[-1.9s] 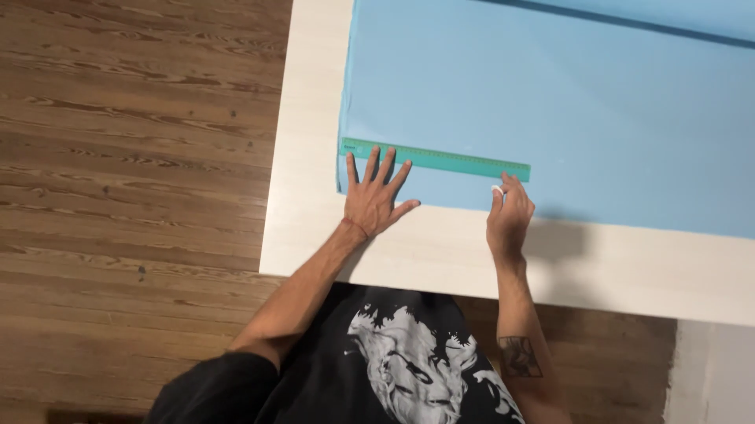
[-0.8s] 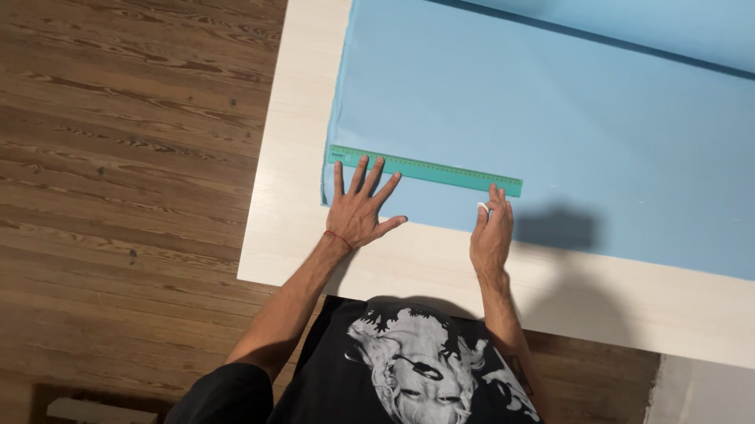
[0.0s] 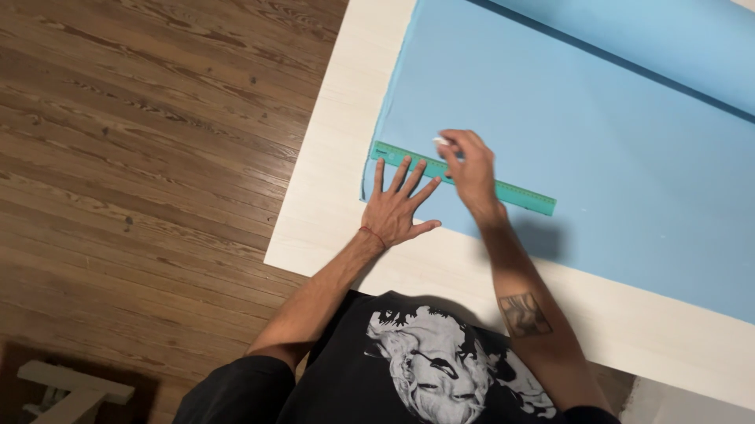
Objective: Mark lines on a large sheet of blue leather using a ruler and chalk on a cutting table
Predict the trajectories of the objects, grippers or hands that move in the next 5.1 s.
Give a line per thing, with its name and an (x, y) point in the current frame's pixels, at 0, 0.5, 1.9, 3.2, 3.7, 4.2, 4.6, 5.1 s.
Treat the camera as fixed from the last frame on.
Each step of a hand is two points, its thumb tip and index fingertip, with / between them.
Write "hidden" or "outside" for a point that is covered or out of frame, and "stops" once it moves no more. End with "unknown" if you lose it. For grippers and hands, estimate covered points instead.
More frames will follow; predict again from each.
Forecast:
green plastic ruler: (465, 179) (464, 179) (525, 222) (580, 218) (581, 220) (585, 218) (579, 218) (598, 245)
white tailor's chalk: (441, 141) hidden (585, 283) (630, 256) hidden hidden hidden (653, 307)
left hand: (442, 225)/(441, 179) (443, 224)/(437, 183) (498, 262)/(501, 219) (552, 260)/(553, 215) (553, 261)/(552, 218) (554, 260)/(551, 216) (554, 259)/(554, 215) (573, 283)/(571, 242)
right hand: (438, 148)/(440, 133) (382, 141)/(378, 140) (583, 285)/(590, 283) (630, 259)/(641, 249) (501, 178)/(501, 177) (520, 186)/(517, 188) (610, 219)/(603, 216) (647, 311)/(660, 308)

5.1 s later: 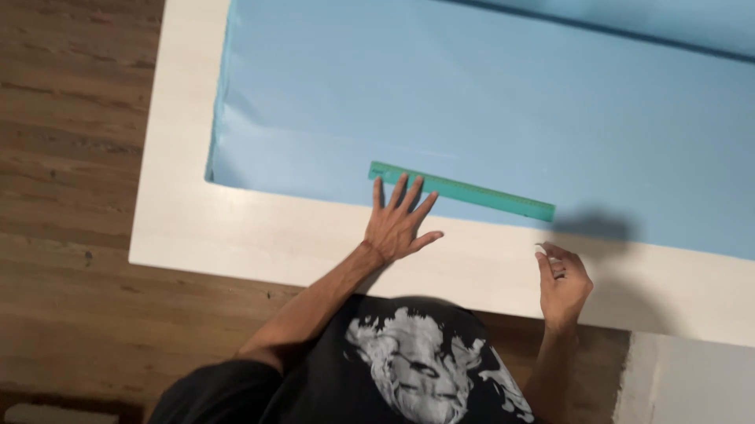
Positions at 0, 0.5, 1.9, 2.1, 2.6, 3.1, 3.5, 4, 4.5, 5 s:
green plastic ruler: (461, 192) (524, 181) (540, 184) (538, 184) (540, 183) (531, 180) (536, 190) (603, 205) (622, 198) (621, 196)
white tailor's chalk: (541, 247) (614, 246) hidden hidden hidden hidden (638, 201) (692, 270) (753, 248) (719, 226)
left hand: (443, 235)/(437, 194) (512, 224)/(502, 183) (514, 228)/(506, 186) (515, 227)/(506, 187) (515, 225)/(504, 187) (517, 225)/(507, 183) (515, 233)/(509, 194) (584, 249)/(573, 203) (604, 244)/(595, 202) (604, 243)/(593, 199)
right hand: (537, 253)/(548, 247) (613, 248)/(621, 242) (461, 164)/(457, 161) (452, 161)/(449, 164) (453, 157)/(453, 163) (574, 173)/(563, 178) (632, 203)/(644, 197) (693, 273)/(697, 271) outside (722, 230)/(725, 221)

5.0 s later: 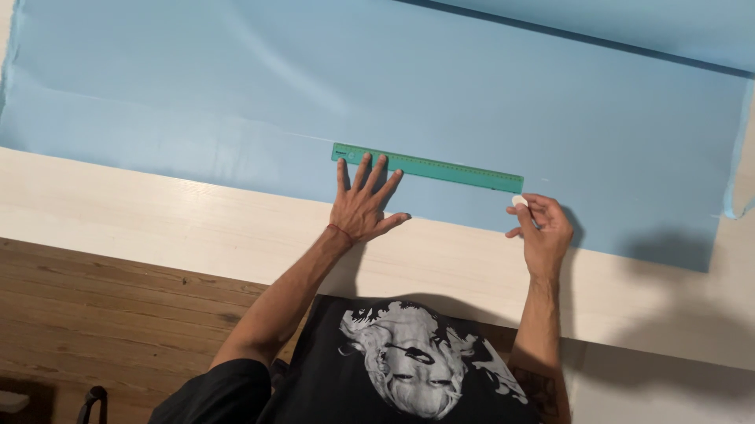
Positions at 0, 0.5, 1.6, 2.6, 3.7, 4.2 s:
green plastic ruler: (427, 168) (428, 167) (436, 170) (455, 201) (539, 190) (539, 191)
white tailor's chalk: (519, 201) (451, 146) hidden (532, 263) (641, 249) (629, 245)
left hand: (409, 217)/(402, 171) (412, 217)/(404, 171) (412, 217)/(404, 175) (431, 247)/(430, 204) (519, 237)/(511, 193) (519, 237)/(511, 193)
right hand: (521, 205)/(526, 196) (451, 151)/(456, 138) (362, 148)/(364, 151) (528, 264)/(533, 255) (641, 252)/(644, 245) (631, 249)/(633, 241)

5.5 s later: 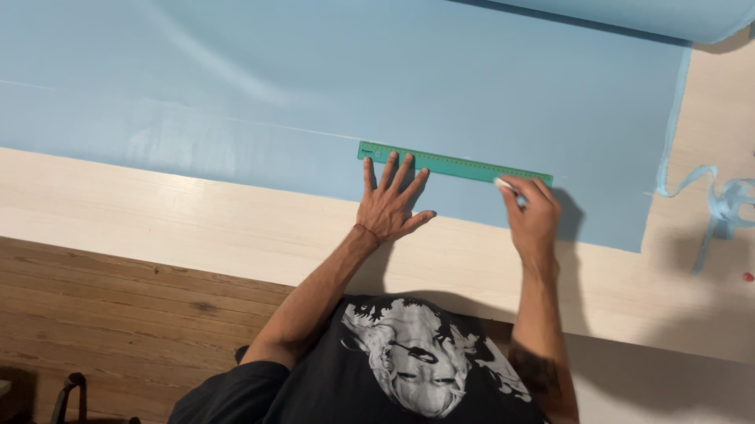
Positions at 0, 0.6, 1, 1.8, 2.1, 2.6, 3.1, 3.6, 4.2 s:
green plastic ruler: (455, 167) (458, 168) (465, 170) (475, 196) (521, 197) (552, 186) stops
white tailor's chalk: (501, 184) hidden hidden (566, 272) (594, 271) (657, 256) (639, 244) (584, 189) hidden
left hand: (434, 215)/(428, 170) (437, 216)/(431, 172) (438, 216)/(431, 174) (454, 243)/(449, 199) (501, 244)/(495, 199) (531, 234)/(524, 189) stops
right hand: (499, 186)/(500, 178) (377, 143)/(380, 145) (396, 150)/(397, 152) (563, 273)/(566, 263) (591, 274)/(593, 267) (654, 260)/(655, 252) (639, 248)/(639, 240) (579, 191)/(578, 184) (465, 158)/(467, 163)

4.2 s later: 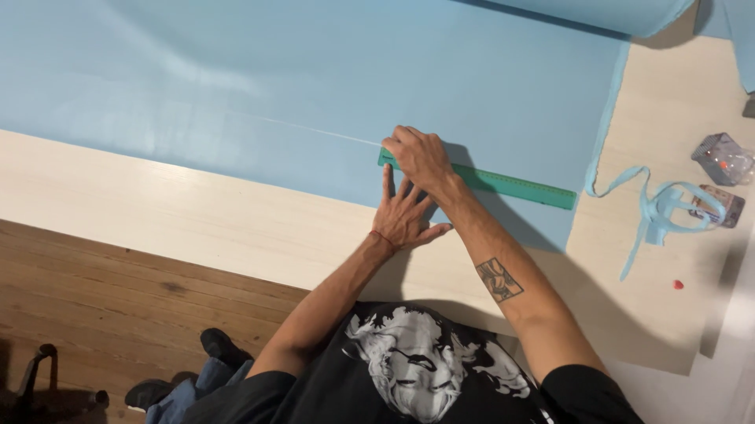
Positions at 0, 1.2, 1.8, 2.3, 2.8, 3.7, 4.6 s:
green plastic ruler: (478, 179) (538, 195) (545, 194) (545, 195) (547, 196) (535, 219) (520, 239)
white tailor's chalk: hidden (637, 242) (627, 219) (524, 179) (558, 196) (618, 226) hidden
left hand: (451, 228)/(448, 182) (508, 242)/(507, 195) (513, 244)/(514, 196) (513, 244)/(514, 196) (513, 244)/(512, 198) (499, 252)/(505, 221) (441, 253)/(444, 231)
right hand: (390, 145)/(393, 151) (640, 246)/(639, 239) (623, 223)/(626, 215) (520, 179)/(519, 174) (487, 169)/(484, 170) (613, 230)/(623, 219) (581, 259)/(596, 243)

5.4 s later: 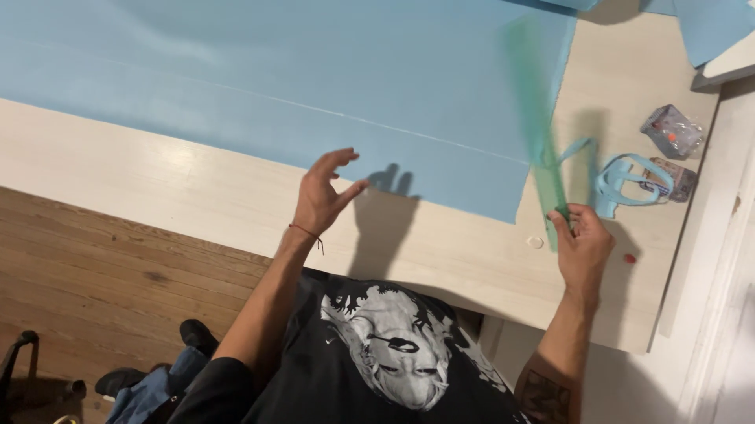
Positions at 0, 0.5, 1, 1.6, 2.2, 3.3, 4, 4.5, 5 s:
green plastic ruler: (538, 135) (516, 179) (435, 226) (467, 193) (470, 189) (476, 175) (475, 175) (471, 174) (465, 175)
white tailor's chalk: (534, 241) (534, 241) (534, 241) (534, 241) (537, 240) (536, 212) (541, 209) (398, 141) hidden
left hand: (368, 184)/(357, 155) (403, 226)/(406, 201) (391, 183)/(384, 159) (379, 172)/(372, 156) (412, 210)/(412, 182) (420, 206)/(419, 168) (421, 207)/(418, 169) (416, 212)/(416, 173) (415, 211)/(415, 174)
right hand: (551, 211)/(561, 206) (503, 250)/(511, 239) (472, 275)/(475, 257) (525, 210)/(537, 188) (531, 239)/(543, 237) (531, 208)/(534, 208) (539, 205)/(542, 201) (394, 141)/(400, 132) (393, 145)/(396, 141)

